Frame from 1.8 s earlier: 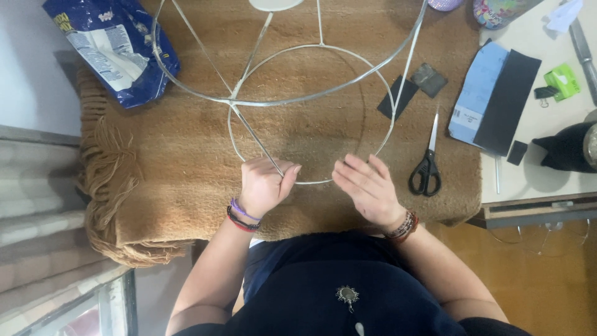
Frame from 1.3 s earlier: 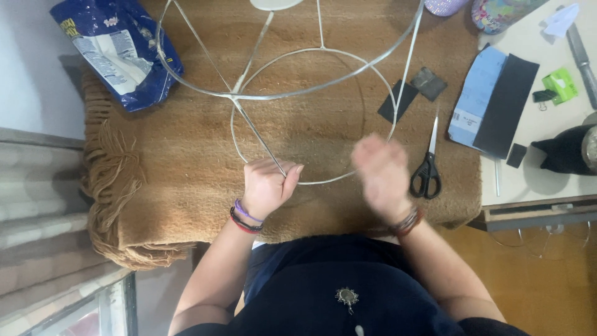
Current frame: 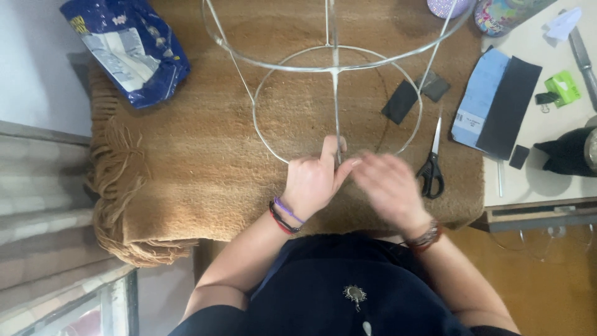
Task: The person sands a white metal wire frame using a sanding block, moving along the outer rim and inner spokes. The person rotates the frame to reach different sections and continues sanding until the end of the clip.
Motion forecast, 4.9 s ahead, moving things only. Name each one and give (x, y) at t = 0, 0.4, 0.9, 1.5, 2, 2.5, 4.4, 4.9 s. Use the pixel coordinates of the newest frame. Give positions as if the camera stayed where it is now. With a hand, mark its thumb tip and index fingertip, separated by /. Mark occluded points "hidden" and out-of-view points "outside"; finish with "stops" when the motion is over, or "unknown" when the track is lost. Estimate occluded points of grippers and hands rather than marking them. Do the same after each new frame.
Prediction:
white wire lampshade frame: (336, 70) (336, 66) (340, 65) (328, 71) (295, 61) (288, 53) (333, 33) (336, 32)
left hand: (355, 160)/(339, 150) (355, 154)/(345, 147) (355, 154)/(346, 147) (341, 161)/(334, 155) (275, 150)/(282, 151) (261, 143)/(270, 149) (368, 103)/(356, 102) (377, 106)/(364, 103)
right hand: (371, 177)/(356, 166) (392, 160)/(380, 142) (382, 165)/(370, 152) (388, 155)/(379, 144) (371, 167)/(359, 151) (384, 135)/(382, 110) (372, 152)/(361, 127) (407, 129)/(392, 111)

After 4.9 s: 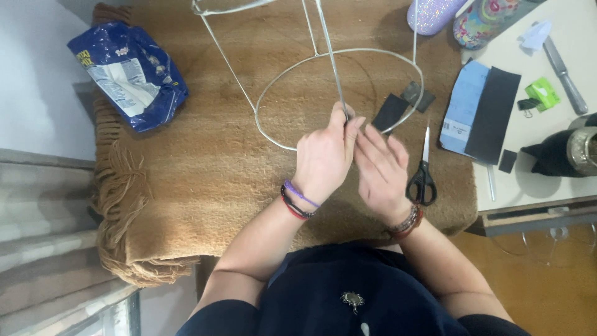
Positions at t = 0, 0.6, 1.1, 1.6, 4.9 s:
white wire lampshade frame: (319, 56) (321, 59) (284, 72) (236, 88) (240, 77)
left hand: (361, 121)/(350, 118) (358, 130)/(346, 127) (229, 131)/(239, 142) (306, 180)/(291, 162) (282, 173)/(276, 160)
right hand: (394, 140)/(378, 124) (373, 162)/(362, 143) (410, 131)/(409, 110) (316, 166)/(308, 148) (346, 146)/(334, 126)

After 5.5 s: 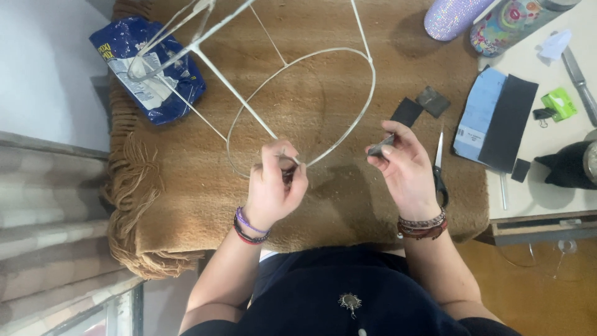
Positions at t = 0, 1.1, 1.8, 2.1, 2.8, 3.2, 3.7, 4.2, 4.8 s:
white wire lampshade frame: (266, 73) (267, 71) (264, 65) (266, 65) (260, 60) (279, 43) (295, 53) (281, 61) (275, 59)
small gray sandpaper piece: (380, 146) hidden hidden hidden hidden hidden (426, 85) hidden hidden
left hand: (299, 165)/(294, 156) (303, 169)/(298, 162) (300, 164)/(295, 158) (302, 159)/(298, 153) (295, 153)/(289, 148) (292, 160)/(280, 150) (308, 158)/(304, 143) (294, 156)/(291, 142) (289, 160)/(285, 140)
right hand: (384, 148)/(386, 124) (358, 152)/(343, 136) (353, 149)/(339, 134) (354, 153)/(336, 137) (354, 130)/(344, 113) (370, 118)/(364, 114) (410, 132)/(397, 121) (381, 97)/(365, 92) (366, 92)/(348, 85)

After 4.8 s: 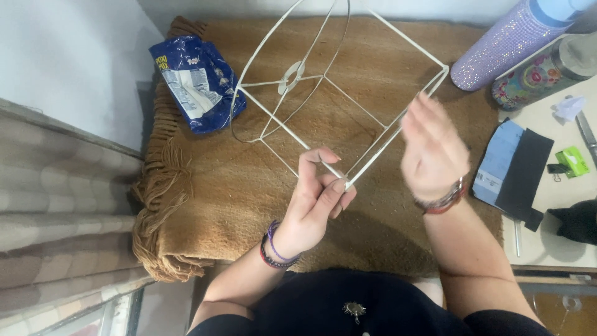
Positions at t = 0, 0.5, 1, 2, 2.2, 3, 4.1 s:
small gray sandpaper piece: hidden hidden hidden hidden (372, 144) (398, 112) hidden
left hand: (334, 182)/(334, 165) (334, 179)/(333, 161) (334, 179)/(333, 164) (339, 177)/(336, 163) (337, 179)/(334, 166) (332, 175)/(329, 163) (339, 196)/(349, 205)
right hand: (410, 131)/(395, 123) (424, 133)/(418, 122) (417, 158)/(418, 143) (391, 159)/(376, 148) (385, 167)/(369, 160) (392, 141)/(384, 126) (402, 150)/(393, 145)

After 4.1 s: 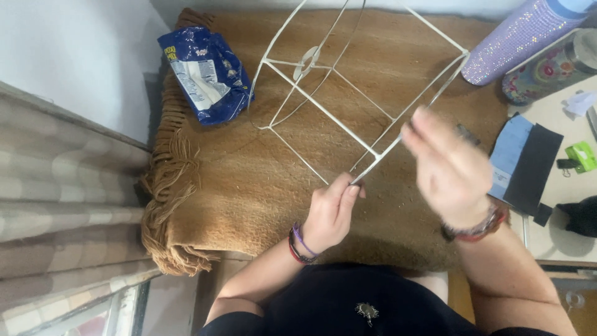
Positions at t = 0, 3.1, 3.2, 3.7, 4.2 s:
white wire lampshade frame: (353, 89) (358, 76) (362, 75) (359, 86) (312, 132)
small gray sandpaper piece: hidden hidden hidden (467, 130) (370, 196)
left hand: (352, 188)/(361, 197) (356, 173)/(361, 197) (359, 173)/(364, 197) (395, 166)/(380, 120) (346, 225)/(337, 224)
right hand: (417, 141)/(409, 135) (436, 123)/(424, 115) (462, 104)/(441, 93) (476, 141)/(470, 130) (368, 233)/(354, 227)

